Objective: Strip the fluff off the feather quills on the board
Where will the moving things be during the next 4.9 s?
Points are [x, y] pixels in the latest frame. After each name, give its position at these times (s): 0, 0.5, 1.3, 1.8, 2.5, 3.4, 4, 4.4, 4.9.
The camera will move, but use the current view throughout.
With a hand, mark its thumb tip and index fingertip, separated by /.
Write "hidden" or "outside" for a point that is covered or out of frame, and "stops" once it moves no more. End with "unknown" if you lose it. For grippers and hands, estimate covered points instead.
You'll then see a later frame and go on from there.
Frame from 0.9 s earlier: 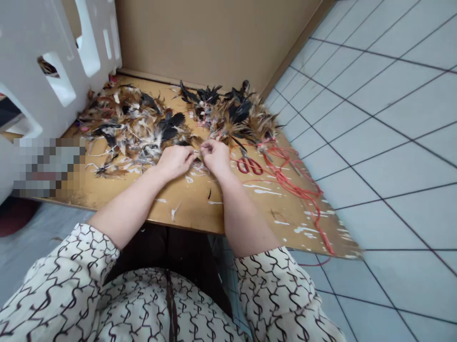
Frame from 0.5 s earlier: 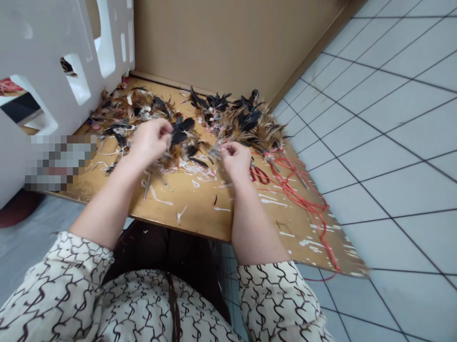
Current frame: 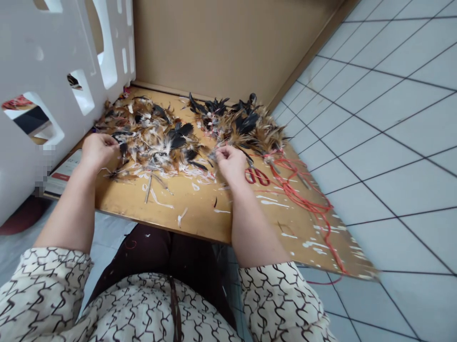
thin white string-like strip: hidden [185, 97] [213, 145] [210, 149] [237, 165] [238, 167] [225, 147] [234, 146] [241, 144]
left hand: [118, 149]/[118, 147] [185, 112]/[181, 115] [219, 149]/[209, 149] [203, 133]/[195, 137] [222, 177]/[221, 168] [194, 136]/[188, 141] [192, 139]/[194, 144] [195, 150]/[199, 152] [197, 153]/[198, 156]
right hand: [216, 153]/[212, 154] [209, 150]/[205, 153] [211, 146]/[210, 152] [224, 153]/[219, 159] [247, 130]/[249, 143] [275, 127]/[273, 141] [257, 131]/[255, 137] [273, 130]/[278, 134] [286, 131]/[286, 131]

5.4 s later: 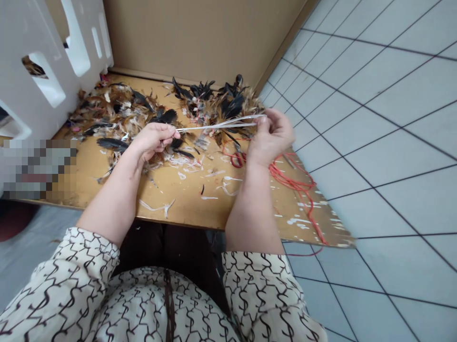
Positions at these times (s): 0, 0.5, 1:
thin white string-like strip: [217, 125] [215, 128] [210, 140]
left hand: [180, 130]/[177, 137] [177, 133]/[176, 140] [178, 139]/[176, 146]
right hand: [263, 113]/[257, 114] [265, 103]/[256, 122] [267, 104]/[254, 116]

